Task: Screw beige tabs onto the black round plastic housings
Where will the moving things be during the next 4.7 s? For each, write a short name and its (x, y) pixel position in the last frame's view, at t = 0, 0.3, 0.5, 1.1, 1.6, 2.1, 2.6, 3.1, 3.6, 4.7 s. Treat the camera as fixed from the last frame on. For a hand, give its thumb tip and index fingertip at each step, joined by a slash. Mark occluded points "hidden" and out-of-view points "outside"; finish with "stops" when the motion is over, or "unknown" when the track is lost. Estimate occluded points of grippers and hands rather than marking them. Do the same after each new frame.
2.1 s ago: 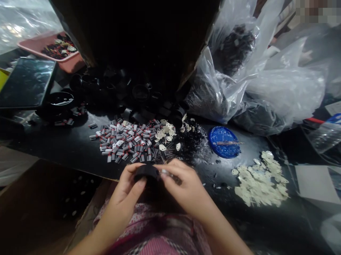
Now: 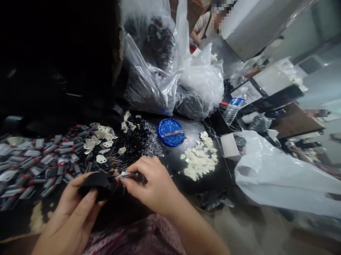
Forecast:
black round plastic housing: hidden (112, 173) (112, 174) (113, 175) (124, 172) (125, 178) (126, 207) (109, 189) (112, 181) (117, 194)
small screwdriver: (133, 176) (183, 137) (183, 136) (185, 138) (157, 161) (156, 171) (155, 193) (147, 169) (142, 183) (146, 191)
right hand: (124, 179)/(127, 176) (178, 136)/(179, 137) (180, 135)/(180, 135) (178, 137)/(179, 138) (150, 160)/(152, 163) (142, 172)/(143, 173) (137, 204)/(137, 206) (141, 169)/(142, 167) (132, 182)/(130, 179) (128, 193)/(128, 194)

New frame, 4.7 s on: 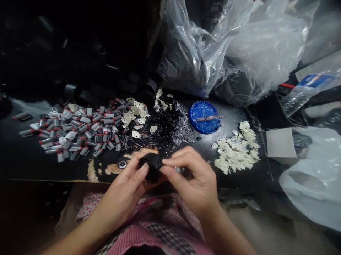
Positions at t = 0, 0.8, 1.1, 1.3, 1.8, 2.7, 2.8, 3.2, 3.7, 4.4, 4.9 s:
black round plastic housing: (151, 167) (146, 163) (135, 158) (139, 160) (134, 161) (142, 154) (142, 154) (141, 154) (152, 156) (119, 149) (114, 140)
small screwdriver: (182, 171) (170, 176) (163, 164) (169, 169) (180, 151) (172, 159) (172, 157) (171, 159) (169, 166) (151, 148) (143, 151)
left hand: (149, 161)/(155, 152) (145, 157)/(151, 151) (135, 152)/(138, 147) (135, 155)/(139, 149) (135, 161)/(137, 153) (143, 152)/(147, 147) (142, 152)/(146, 148) (142, 153)/(144, 148) (151, 164)/(151, 151) (116, 156)/(120, 147) (106, 146)/(115, 137)
right hand: (163, 169)/(164, 170) (164, 172)/(157, 164) (166, 173)/(155, 157) (162, 175)/(152, 160) (177, 158)/(174, 158) (164, 158)/(159, 158) (164, 157)/(160, 156) (164, 157)/(160, 157) (162, 161)/(158, 162) (143, 146)/(142, 148) (136, 148)/(135, 150)

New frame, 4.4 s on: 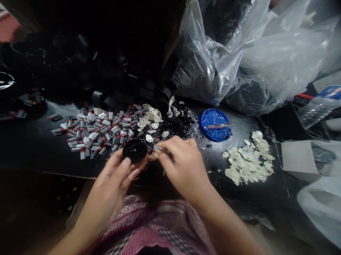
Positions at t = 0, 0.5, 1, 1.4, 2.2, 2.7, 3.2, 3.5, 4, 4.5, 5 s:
black round plastic housing: (135, 151) (131, 143) (150, 151) (152, 154) hidden hidden hidden hidden hidden hidden hidden
small screwdriver: (165, 152) (157, 155) (163, 165) (166, 167) (178, 139) (154, 117) (142, 119) (145, 123) (178, 164) (177, 120) (167, 152)
left hand: (133, 157)/(136, 149) (125, 147)/(132, 140) (145, 155)/(144, 147) (151, 161)/(151, 152) unknown
right hand: (157, 150)/(156, 151) (151, 151)/(149, 153) (161, 162)/(157, 161) (161, 162)/(157, 162) (171, 146)/(161, 139) (152, 121)/(138, 113) (148, 124)/(132, 109) (143, 128)/(132, 126) (172, 166)/(159, 166) (166, 128)/(159, 123) (159, 158)/(152, 156)

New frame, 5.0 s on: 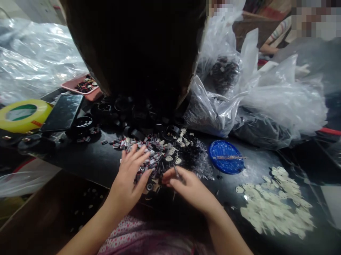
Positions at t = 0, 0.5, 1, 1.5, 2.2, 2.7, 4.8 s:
black round plastic housing: hidden hidden hidden (158, 186) (141, 168) (140, 174) (173, 171)
small screwdriver: (178, 175) (178, 179) (180, 180) (174, 187) (172, 168) (170, 173) (239, 166)
left hand: (149, 172)/(152, 153) (130, 141)/(136, 127) (135, 158)/(140, 155) (152, 190)/(155, 176) (141, 167)/(143, 161) (141, 174)/(145, 168) (174, 171)/(172, 165)
right hand: (170, 179)/(165, 177) (167, 182)/(164, 181) (166, 178)/(163, 176) (163, 190)/(165, 190) (162, 167)/(162, 168) (162, 170)/(161, 172) (235, 165)/(234, 166)

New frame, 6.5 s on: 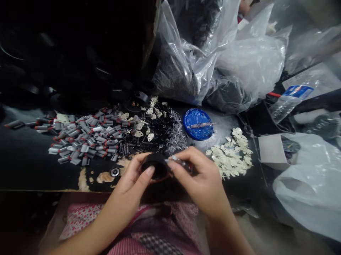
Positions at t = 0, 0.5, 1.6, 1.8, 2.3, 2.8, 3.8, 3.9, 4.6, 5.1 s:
black round plastic housing: (155, 166) (152, 188) (144, 166) (148, 171) (148, 181) (147, 178) (141, 176) (141, 176) (143, 176) (135, 172)
small screwdriver: (184, 165) (176, 177) (177, 169) (180, 173) (177, 180) (169, 186) (172, 183) (173, 182) (169, 181) (163, 176)
left hand: (153, 166)/(155, 157) (148, 185)/(153, 178) (145, 163)/(146, 156) (146, 166)/(150, 159) (148, 173)/(153, 168) (146, 171)/(150, 163) (141, 167)/(148, 163) (142, 169)/(147, 162) (143, 170)/(149, 162) (135, 164)/(142, 162)
right hand: (171, 162)/(172, 165) (169, 175)/(163, 179) (164, 167)/(163, 166) (165, 170)/(164, 167) (157, 185)/(160, 183) (161, 183)/(156, 182) (167, 188)/(161, 183) (165, 189)/(159, 185) (160, 178)/(154, 176) (163, 186)/(153, 173)

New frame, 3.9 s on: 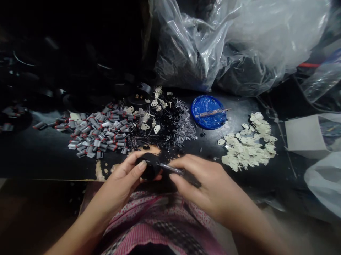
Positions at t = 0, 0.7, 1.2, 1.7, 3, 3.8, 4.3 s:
black round plastic housing: (149, 166) (150, 166) (142, 163) (146, 164) (147, 157) (155, 158) (137, 148)
small screwdriver: (180, 172) (176, 170) (169, 166) (165, 169) (172, 161) (166, 164) (161, 126)
left hand: (148, 160)/(154, 153) (150, 160)/(156, 153) (142, 155)/(148, 153) (146, 156)/(152, 150) (147, 155)/(147, 147) (157, 166)/(158, 155) (131, 153)/(135, 144)
right hand: (173, 178)/(166, 174) (167, 168)/(160, 166) (171, 176)/(159, 163) (162, 171)/(155, 162) (165, 159)/(164, 160) (166, 161)/(161, 164) (158, 128)/(157, 130)

